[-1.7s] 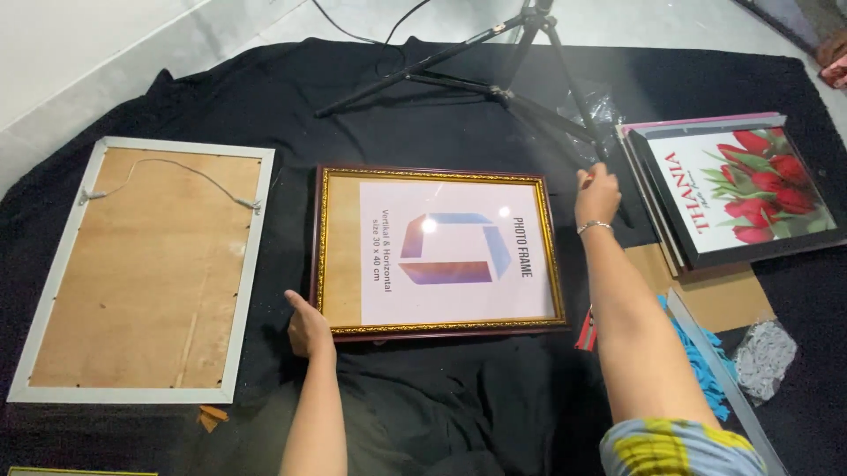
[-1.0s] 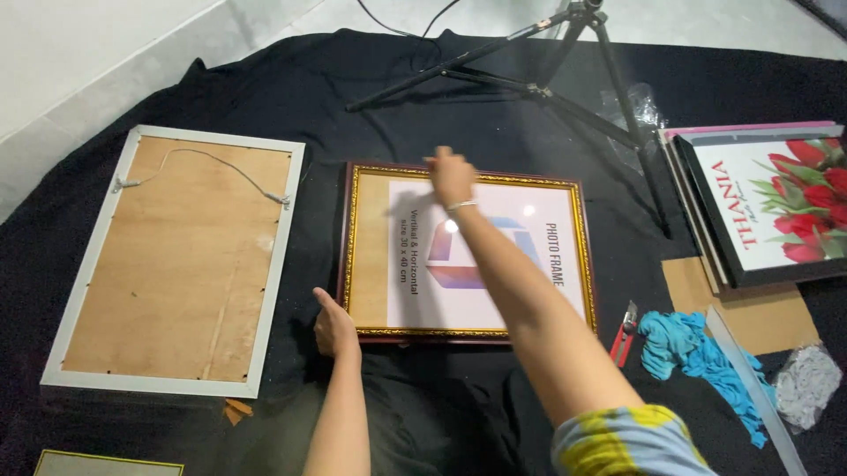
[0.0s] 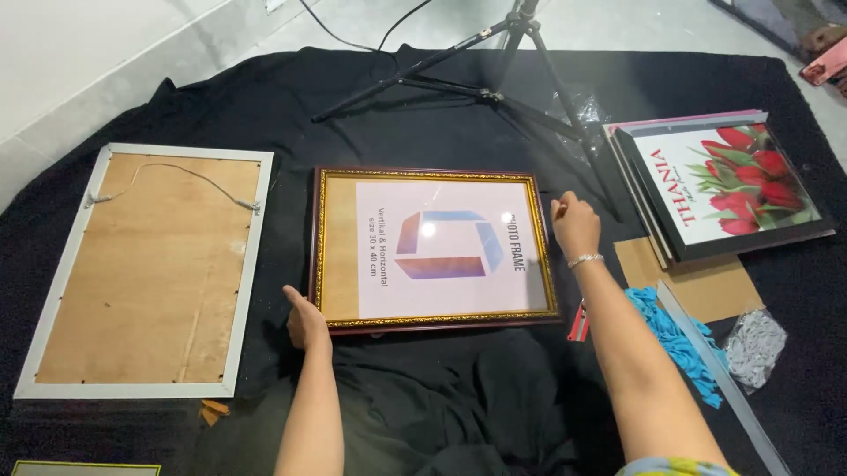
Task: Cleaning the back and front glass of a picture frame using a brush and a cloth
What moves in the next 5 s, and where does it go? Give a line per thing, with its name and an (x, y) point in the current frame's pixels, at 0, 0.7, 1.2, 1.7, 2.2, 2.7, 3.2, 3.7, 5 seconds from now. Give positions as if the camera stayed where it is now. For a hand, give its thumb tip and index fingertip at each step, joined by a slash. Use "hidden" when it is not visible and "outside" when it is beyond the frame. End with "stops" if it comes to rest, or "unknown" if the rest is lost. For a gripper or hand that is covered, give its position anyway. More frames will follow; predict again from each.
wooden paintbrush with red-tipped handle: (556, 208) (336, 248) (534, 269) (434, 292) (377, 297) (623, 275) (616, 272) (588, 285) (640, 329)
left hand: (285, 288)/(314, 300) (284, 287)/(312, 302) (285, 287)/(315, 298) (282, 287)/(317, 295) (278, 285)/(316, 292) (303, 279)/(313, 294) (331, 310)/(298, 297) (336, 321)/(311, 303) (489, 383)/(483, 370)
right hand: (555, 203)/(560, 208) (343, 231)/(345, 236) (546, 263)/(547, 261) (433, 300)/(433, 287) (391, 288)/(394, 287) (607, 284)/(610, 285) (587, 310)/(606, 294) (585, 321)/(595, 304) (679, 304)/(677, 285)

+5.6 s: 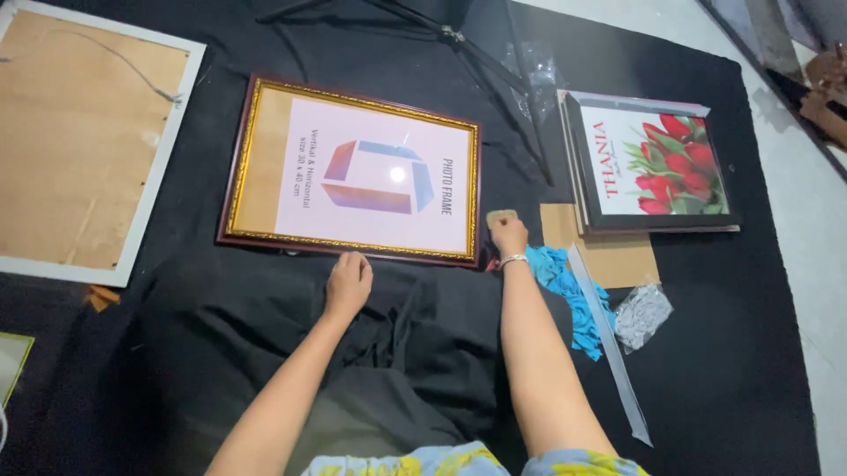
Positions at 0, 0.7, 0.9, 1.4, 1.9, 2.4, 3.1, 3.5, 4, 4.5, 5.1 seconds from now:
wooden paintbrush with red-tipped handle: (502, 223) (521, 224) (525, 219) (520, 219) (532, 232) stops
maroon and gold picture frame: (357, 172) (357, 172) (357, 172) (357, 172) (376, 183) (372, 180) stops
left hand: (368, 267)/(365, 267) (457, 292)/(451, 301) (471, 285)/(459, 296) (445, 299)/(437, 305) (249, 209)/(242, 209) (232, 213)/(220, 213) (257, 216)/(232, 222) (258, 219)/(239, 226) (260, 219)/(245, 228) (260, 211)/(247, 220) (238, 190)/(233, 220)
right hand: (497, 221)/(497, 223) (532, 236)/(530, 228) (520, 231)/(514, 222) (501, 223)/(501, 221) (491, 219)/(489, 218) (486, 228)/(487, 229) (483, 238)/(489, 232) (483, 242)/(490, 233) (483, 242)/(493, 237) (485, 240)/(493, 233) (514, 255)/(528, 252)

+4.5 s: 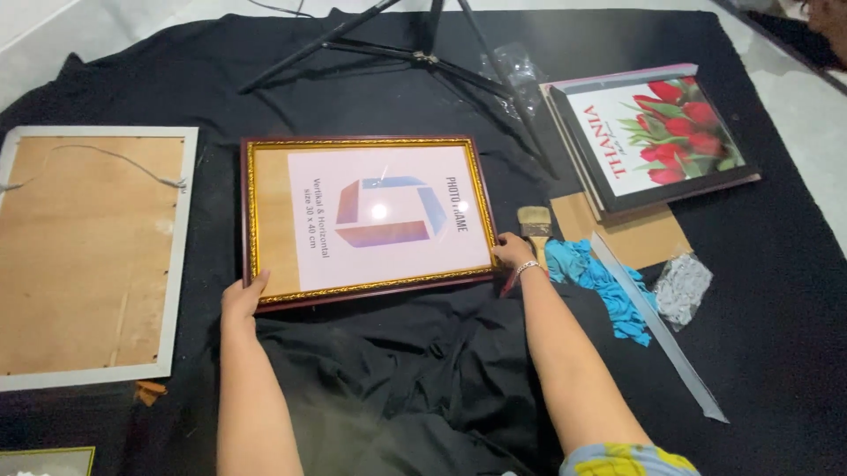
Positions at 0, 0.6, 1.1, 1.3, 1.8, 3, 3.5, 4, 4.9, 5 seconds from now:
wooden paintbrush with red-tipped handle: (536, 231) (534, 231) (544, 206) (523, 216) (459, 234) (524, 186) (518, 211) (497, 188) (485, 205) (507, 174)
left hand: (269, 270)/(260, 280) (244, 255)/(246, 283) (239, 252)/(245, 282) (239, 250)/(245, 281) (240, 254)/(244, 283) (267, 258)/(260, 283) (261, 254)/(256, 280) (251, 252)/(251, 280) stops
right hand: (493, 248)/(499, 239) (525, 256)/(539, 250) (553, 221)/(563, 216) (539, 209)/(558, 204) (475, 218)/(478, 218) (532, 195)/(533, 192) (510, 203)/(511, 209) (489, 201)/(489, 200) stops

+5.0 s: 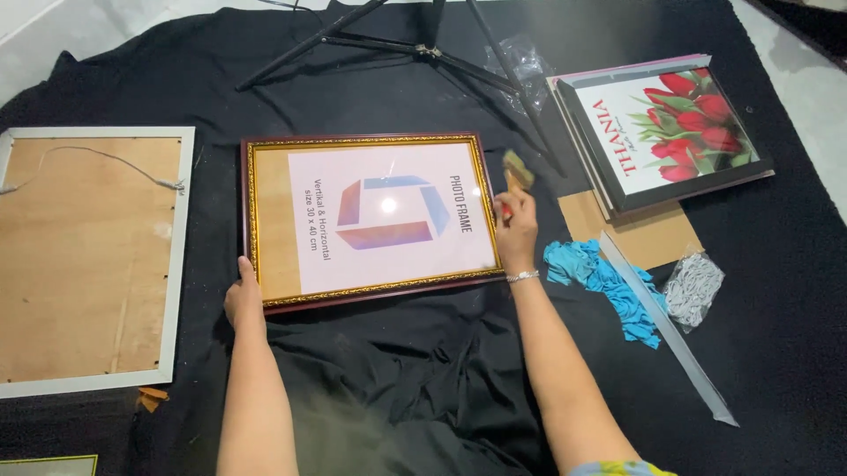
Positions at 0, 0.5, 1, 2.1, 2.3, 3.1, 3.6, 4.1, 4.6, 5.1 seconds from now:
wooden paintbrush with red-tipped handle: (515, 178) (495, 204) (512, 180) (462, 220) (443, 242) (401, 255) (478, 210) (288, 242) (281, 260) (279, 139)
left hand: (244, 256)/(253, 285) (238, 256)/(249, 284) (233, 259)/(247, 286) (229, 260)/(250, 285) (228, 260)/(252, 284) (215, 261)/(248, 285) (218, 264)/(247, 287) (214, 262)/(247, 284) (204, 262)/(248, 272) (214, 260)/(253, 277)
right hand: (497, 202)/(498, 200) (490, 207)/(491, 203) (504, 197)/(507, 194) (455, 224)/(463, 224) (419, 251)/(426, 244) (415, 238)/(419, 232) (473, 206)/(479, 205) (288, 226)/(292, 213) (300, 244)/(305, 241) (288, 118)/(295, 122)

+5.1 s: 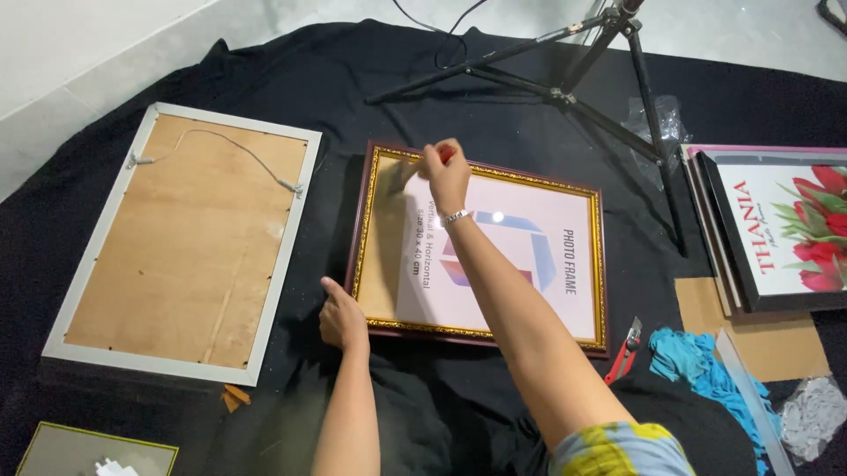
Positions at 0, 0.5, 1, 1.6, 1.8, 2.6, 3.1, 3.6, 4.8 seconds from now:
wooden paintbrush with red-tipped handle: (410, 169) (426, 177) (645, 209) (602, 250) (599, 305) (443, 310) (584, 287) (378, 235) (407, 180)
right hand: (424, 151)/(428, 156) (433, 188)/(431, 175) (641, 204)/(645, 205) (605, 243)/(612, 246) (609, 299)/(614, 300) (465, 295)/(467, 290) (583, 277)/(582, 280) (397, 224)/(397, 223) (427, 171)/(427, 167)

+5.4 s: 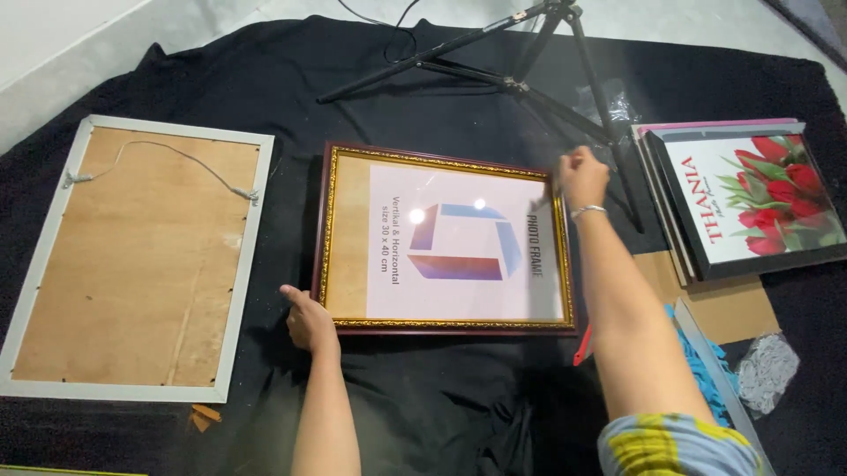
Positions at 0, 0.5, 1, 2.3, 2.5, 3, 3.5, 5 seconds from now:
wooden paintbrush with red-tipped handle: (566, 169) (338, 136) (324, 191) (627, 290) (600, 312) (585, 185) (580, 236) (619, 285)
maroon and gold picture frame: (445, 239) (450, 244) (447, 241) (449, 253) (447, 250) (452, 256) stops
left hand: (282, 286)/(322, 294) (284, 287)/(323, 294) (280, 286)/(321, 294) (288, 290)/(317, 298) (291, 287)/(312, 303) (302, 284)/(315, 311) (308, 282)/(319, 307) (334, 313)/(309, 310)
right hand: (565, 157)/(571, 158) (341, 137)/(345, 128) (324, 201)/(322, 196) (626, 281)/(625, 284) (624, 287)/(623, 299) (592, 180)/(595, 186) (593, 226)/(597, 232) (576, 303)/(586, 304)

